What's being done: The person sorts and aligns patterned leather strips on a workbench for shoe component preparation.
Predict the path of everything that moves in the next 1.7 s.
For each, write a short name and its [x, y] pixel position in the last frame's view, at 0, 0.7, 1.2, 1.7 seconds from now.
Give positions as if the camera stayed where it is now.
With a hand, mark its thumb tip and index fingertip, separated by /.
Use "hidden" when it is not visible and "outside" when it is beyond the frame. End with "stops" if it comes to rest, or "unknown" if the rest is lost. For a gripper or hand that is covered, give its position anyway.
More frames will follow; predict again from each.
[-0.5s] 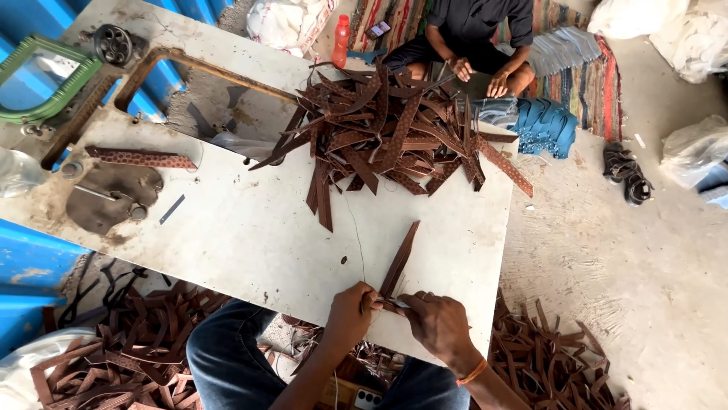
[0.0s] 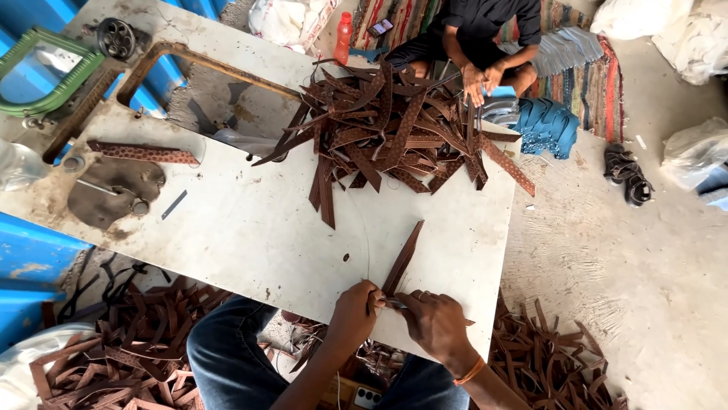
left hand: [374, 292]/[376, 297] [373, 292]/[376, 298] [362, 297]/[364, 295] [361, 304]/[362, 295]

